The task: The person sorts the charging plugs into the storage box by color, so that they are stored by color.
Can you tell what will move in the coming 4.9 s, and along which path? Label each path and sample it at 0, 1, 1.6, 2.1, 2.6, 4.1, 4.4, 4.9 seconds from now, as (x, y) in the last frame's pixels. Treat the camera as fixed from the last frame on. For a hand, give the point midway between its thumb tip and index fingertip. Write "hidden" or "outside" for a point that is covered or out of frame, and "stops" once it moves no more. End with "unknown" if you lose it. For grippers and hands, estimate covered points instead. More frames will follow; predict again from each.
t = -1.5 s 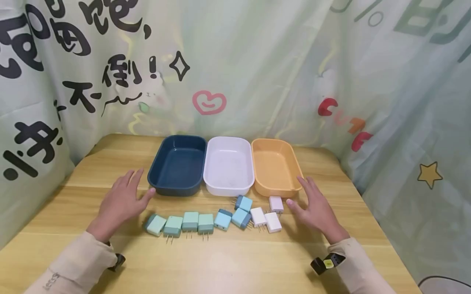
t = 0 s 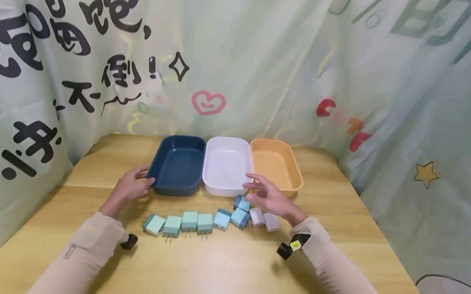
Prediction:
mint green charging plug: (205, 222) (205, 222) (205, 222) (205, 222) (205, 222) (205, 210) (205, 207) (204, 196)
right hand: (250, 186) (227, 193) (216, 201) (210, 209) (207, 222) (208, 213) (207, 210) (207, 200)

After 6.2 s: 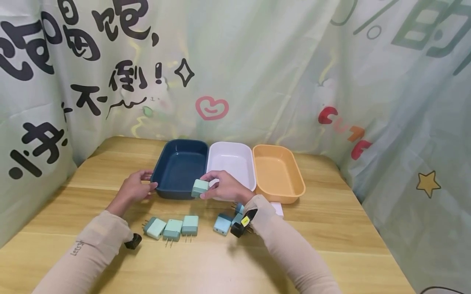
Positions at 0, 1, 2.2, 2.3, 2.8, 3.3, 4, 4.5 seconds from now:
mint green charging plug: (200, 189) (194, 175) (189, 167) (189, 167) (188, 167) (186, 177) stops
right hand: (202, 190) (197, 176) (192, 167) (192, 167) (192, 167) (193, 165) (197, 165) (198, 179)

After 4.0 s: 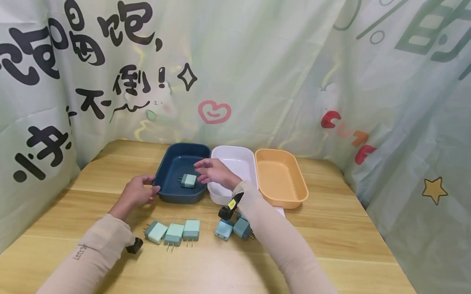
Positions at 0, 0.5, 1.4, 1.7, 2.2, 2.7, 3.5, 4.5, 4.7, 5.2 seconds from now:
mint green charging plug: (191, 230) (191, 230) (191, 230) (191, 230) (191, 231) (193, 234) (191, 221) (185, 187) (186, 180) (185, 172)
right hand: (199, 168) (200, 182) (198, 216) (198, 222) (195, 229) (198, 235) (196, 222) (190, 187) (190, 181) (189, 172)

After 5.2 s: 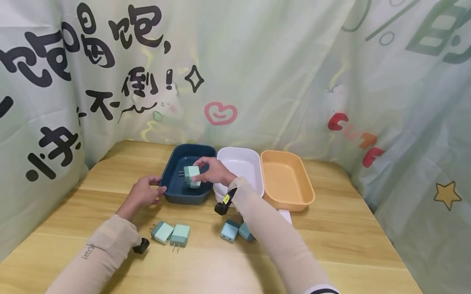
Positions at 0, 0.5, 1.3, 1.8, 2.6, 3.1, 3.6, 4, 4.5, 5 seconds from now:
right hand: (195, 173) (197, 167) (198, 165) (201, 160) (203, 172) (202, 188) (193, 218) (189, 229) (184, 238) (185, 236)

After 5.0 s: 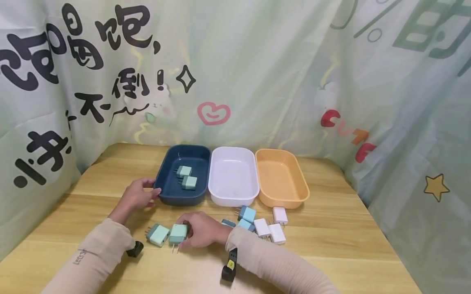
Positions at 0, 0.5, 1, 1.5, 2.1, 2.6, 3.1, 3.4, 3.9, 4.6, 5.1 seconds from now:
mint green charging plug: (178, 234) (179, 226) (181, 213) (180, 202) (184, 189) (187, 181) (190, 174) (192, 170) (194, 166) (195, 163) (196, 163)
right hand: (180, 237) (182, 230) (183, 217) (182, 205) (187, 191) (191, 181) (194, 175) (196, 171) (198, 167) (200, 163) (200, 163)

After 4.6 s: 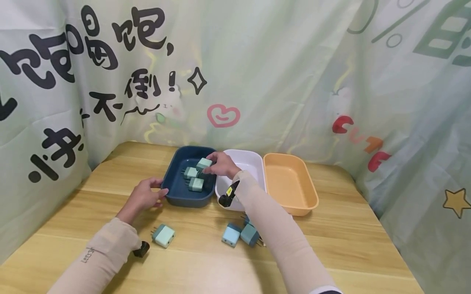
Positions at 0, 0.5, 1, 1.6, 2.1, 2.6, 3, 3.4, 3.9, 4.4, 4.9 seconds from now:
right hand: (207, 165) (208, 165) (216, 164) (210, 172) (198, 186) (186, 214) (179, 226) (175, 233) (169, 237) stops

